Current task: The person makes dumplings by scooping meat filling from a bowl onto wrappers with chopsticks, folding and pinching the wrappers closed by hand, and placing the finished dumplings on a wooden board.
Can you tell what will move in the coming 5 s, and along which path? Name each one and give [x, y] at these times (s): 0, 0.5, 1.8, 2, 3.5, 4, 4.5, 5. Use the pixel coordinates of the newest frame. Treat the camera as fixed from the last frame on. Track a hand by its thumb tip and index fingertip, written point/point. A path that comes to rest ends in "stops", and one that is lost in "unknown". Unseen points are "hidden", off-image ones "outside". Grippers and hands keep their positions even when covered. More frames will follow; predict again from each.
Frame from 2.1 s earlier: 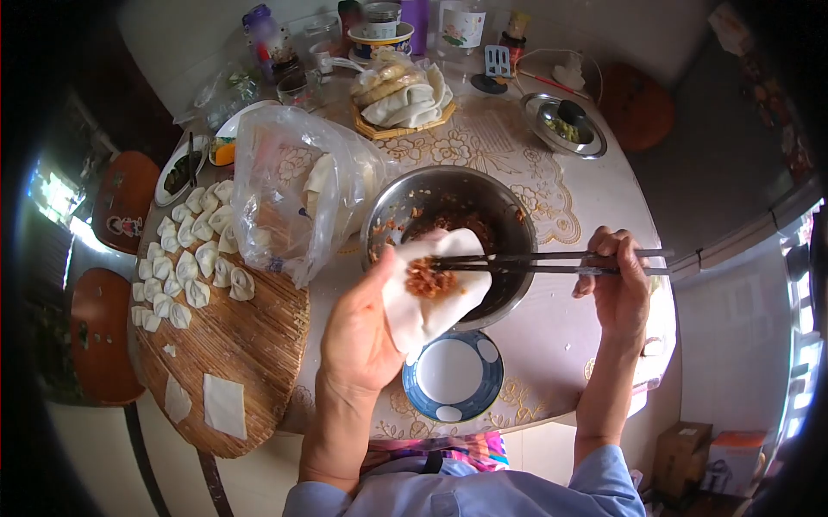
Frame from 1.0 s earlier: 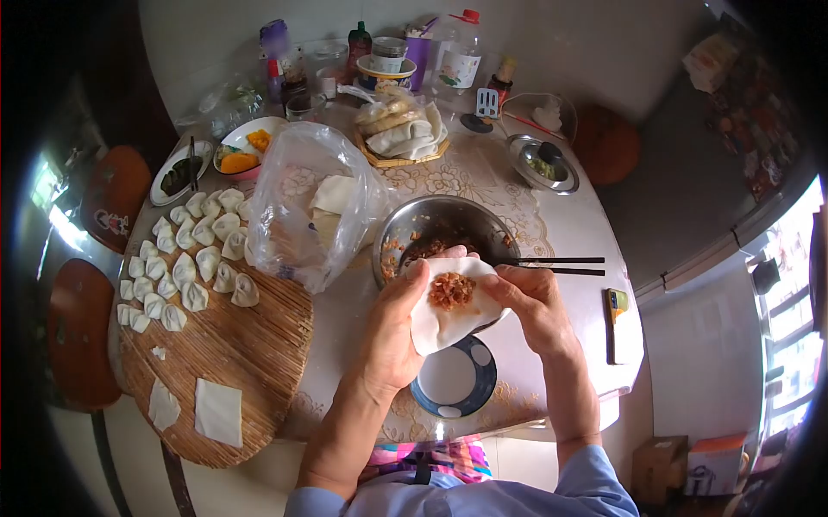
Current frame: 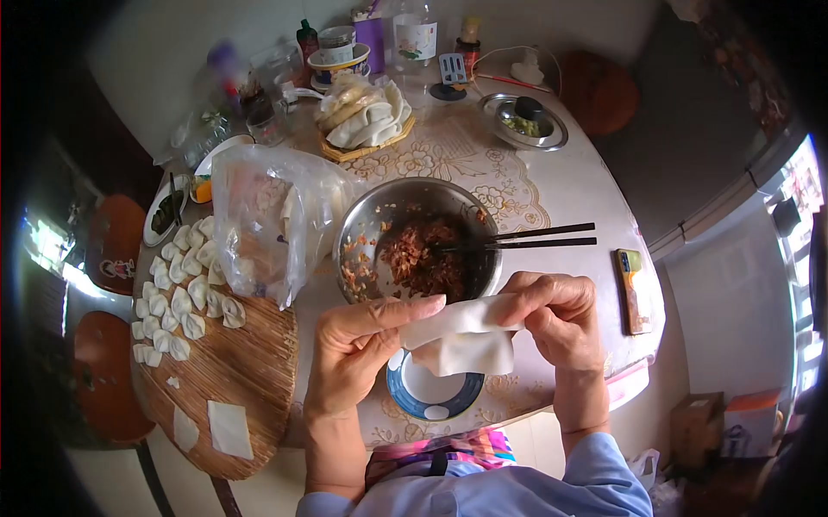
dumpling wrapper with meat filling: [461, 331] [459, 349] [454, 303] [451, 308] [452, 326] [462, 320] [421, 300] [377, 297]
left hand: [405, 325]/[430, 302] [404, 349]/[424, 346] [408, 322]/[400, 278] [381, 312]/[405, 270] [451, 330]/[452, 317] [449, 328]/[456, 317] [400, 306]/[403, 295] [363, 294]/[374, 284]
right hand: [519, 317]/[508, 322] [519, 342]/[519, 344] [519, 305]/[513, 292] [519, 312]/[509, 298] [469, 322]/[480, 313] [459, 336]/[476, 289] [512, 302]/[497, 272] [489, 397]/[447, 372]

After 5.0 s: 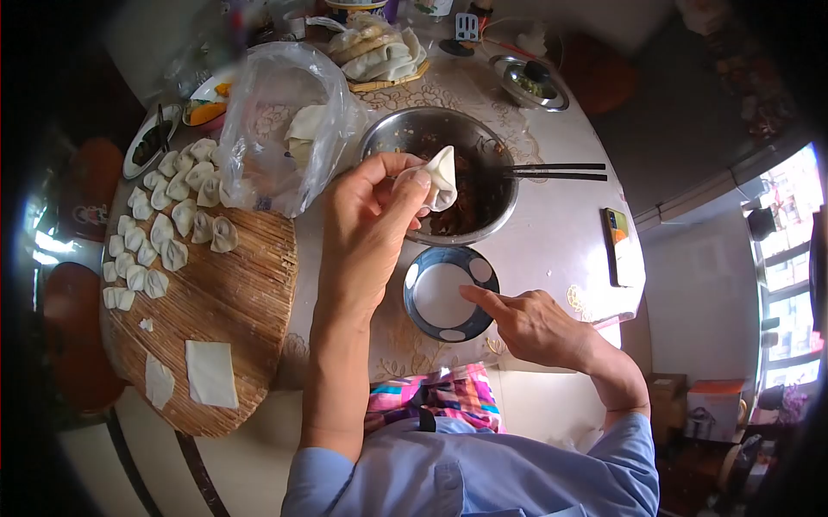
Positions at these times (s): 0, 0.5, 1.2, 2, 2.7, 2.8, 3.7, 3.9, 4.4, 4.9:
dumpling wrapper with meat filling: [436, 181] [468, 220] [483, 234] [481, 236] [460, 198] [459, 190] [454, 201] [475, 194] [486, 176] [276, 254]
left hand: [426, 174]/[431, 171] [453, 215]/[458, 218] [479, 219]/[483, 218] [489, 227]/[485, 219] [435, 167]/[442, 174] [435, 160]/[453, 164] [447, 173]/[445, 181] [457, 179]/[455, 180] [384, 159]/[375, 114] [150, 325]/[191, 196]
right hand: [507, 318]/[471, 287] [538, 271]/[523, 243] [499, 235]/[507, 216] [488, 225]/[502, 180] [463, 219]/[473, 175] [473, 208]/[478, 175] [464, 217]/[465, 181] [468, 215]/[469, 183] [479, 186]/[475, 161] [255, 251]/[255, 244]

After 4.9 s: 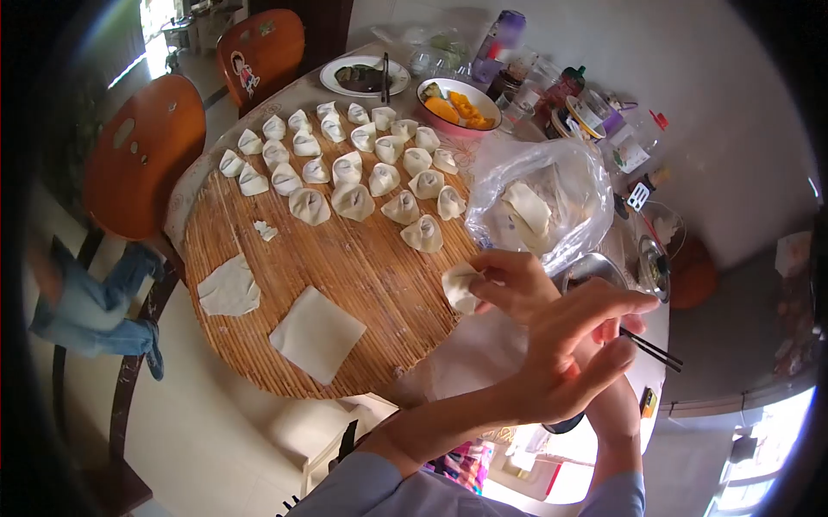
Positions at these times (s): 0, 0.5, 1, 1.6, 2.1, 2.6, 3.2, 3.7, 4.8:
pair of black chopsticks: [637, 341] [637, 341] [637, 341] [637, 341] [637, 341] [637, 341] [637, 341] [637, 341] [656, 346]
dumpling wrapper with meat filling: [462, 287] [454, 241] stops
square white dumpling wrapper: [317, 335] [317, 335] [317, 335] [303, 329] [407, 237] [577, 258] [612, 312] [660, 313] [547, 283]
left hand: [630, 353]/[645, 292] [618, 291]/[626, 273] [606, 317]/[623, 291] [590, 284]/[613, 281] [575, 269]/[594, 244] [577, 238]/[609, 251] [624, 284]/[634, 285] [619, 298]/[627, 309] [573, 266]/[571, 258]
right hand: [476, 282]/[469, 272] [465, 248]/[450, 226] [351, 352]/[334, 349] [332, 348]/[327, 344] [451, 188]/[421, 194] [589, 319]/[600, 306] [663, 342]/[646, 328] [673, 316]/[672, 313] [661, 332]/[654, 336]

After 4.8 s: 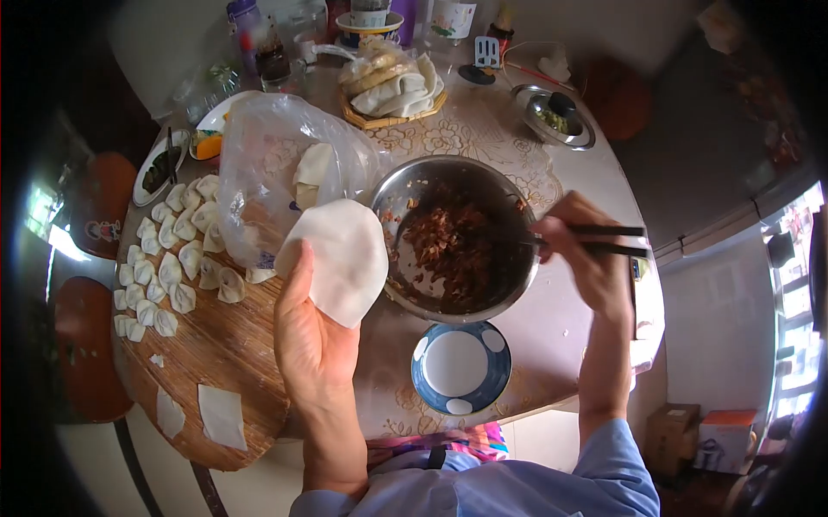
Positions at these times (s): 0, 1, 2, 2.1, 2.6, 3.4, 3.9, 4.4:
pair of black chopsticks: [563, 239] [522, 275] [595, 272] [566, 269] [537, 279] [535, 249] [512, 267] [544, 229]
square white dumpling wrapper: [336, 260] [335, 266] [334, 271] [338, 270] [336, 271] [330, 266] [337, 267] [356, 268]
left hand: [299, 248]/[317, 226] [283, 258]/[313, 230] [287, 269]/[317, 238] [288, 264]/[320, 232] [287, 263]/[320, 230] [282, 258]/[311, 230] [289, 257]/[317, 230] [309, 256]/[338, 230]
right hand: [543, 224]/[542, 232] [517, 279]/[518, 271] [580, 256]/[573, 270] [571, 256]/[560, 265] [530, 272]/[527, 274] [573, 219]/[550, 238] [526, 242]/[511, 259] [609, 216]/[582, 222]

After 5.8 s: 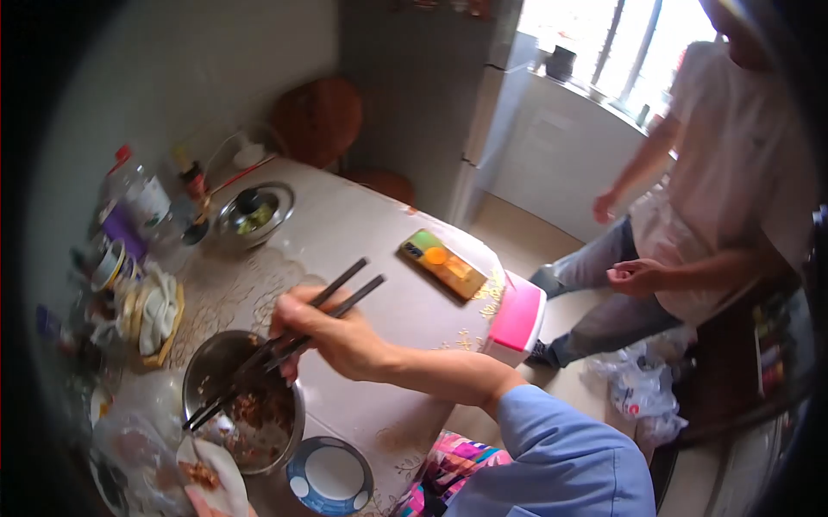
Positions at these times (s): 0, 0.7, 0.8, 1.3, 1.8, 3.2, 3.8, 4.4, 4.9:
pair of black chopsticks: [282, 348] [296, 330] [307, 314] [271, 365] [282, 374] [285, 355] [279, 366] [278, 373] [277, 364]
left hand: [182, 474]/[189, 441] [198, 472]/[199, 440] [199, 482]/[198, 451] [193, 476]/[200, 443] stops
right hand: [290, 299]/[283, 328] [270, 319]/[272, 334] [276, 309]/[272, 327] [278, 295]/[274, 330] [276, 299]/[280, 333] [280, 290]/[279, 321] [272, 305]/[279, 336] [271, 316]/[275, 343] [273, 305]/[275, 336]

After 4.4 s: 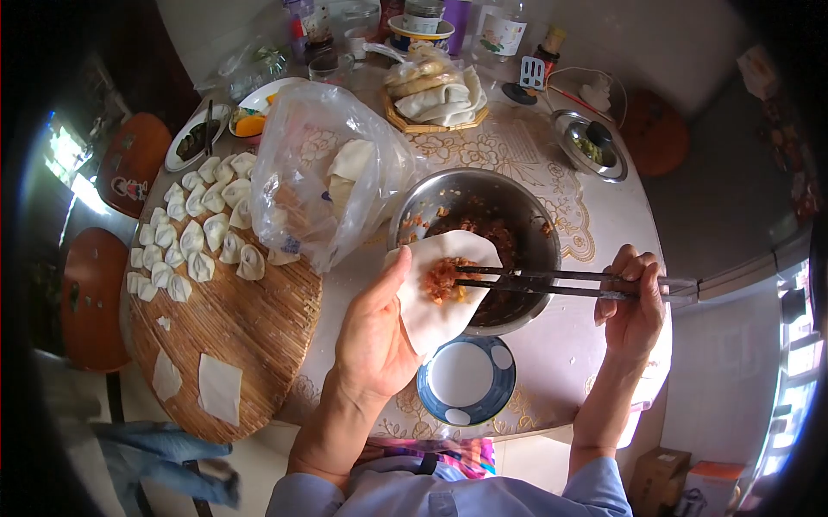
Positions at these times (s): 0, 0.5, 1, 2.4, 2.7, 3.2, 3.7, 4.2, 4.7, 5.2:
pair of black chopsticks: [572, 282] [577, 276] [592, 273] [573, 290] [561, 281] [569, 258] [585, 267] stops
square white dumpling wrapper: [444, 286] [448, 289] [389, 263] [458, 298] [454, 297] [433, 285] [473, 303] [525, 323] [531, 337] [543, 354]
left hand: [406, 244]/[465, 237] [413, 247]/[468, 241] [339, 236]/[389, 215] [427, 254]/[477, 256] [418, 247]/[477, 254] [389, 244]/[446, 233] [423, 261]/[471, 253] [492, 303]/[511, 278] [486, 323]/[506, 304] [488, 345]/[518, 351]
right hand: [659, 265]/[631, 277] [664, 261]/[636, 273] [640, 259]/[612, 272] [655, 267]/[625, 280] [642, 259]/[616, 274] [579, 253]/[576, 263] [561, 287]/[530, 276] [565, 305]/[556, 322] [583, 312]/[572, 303] [598, 346]/[590, 354]

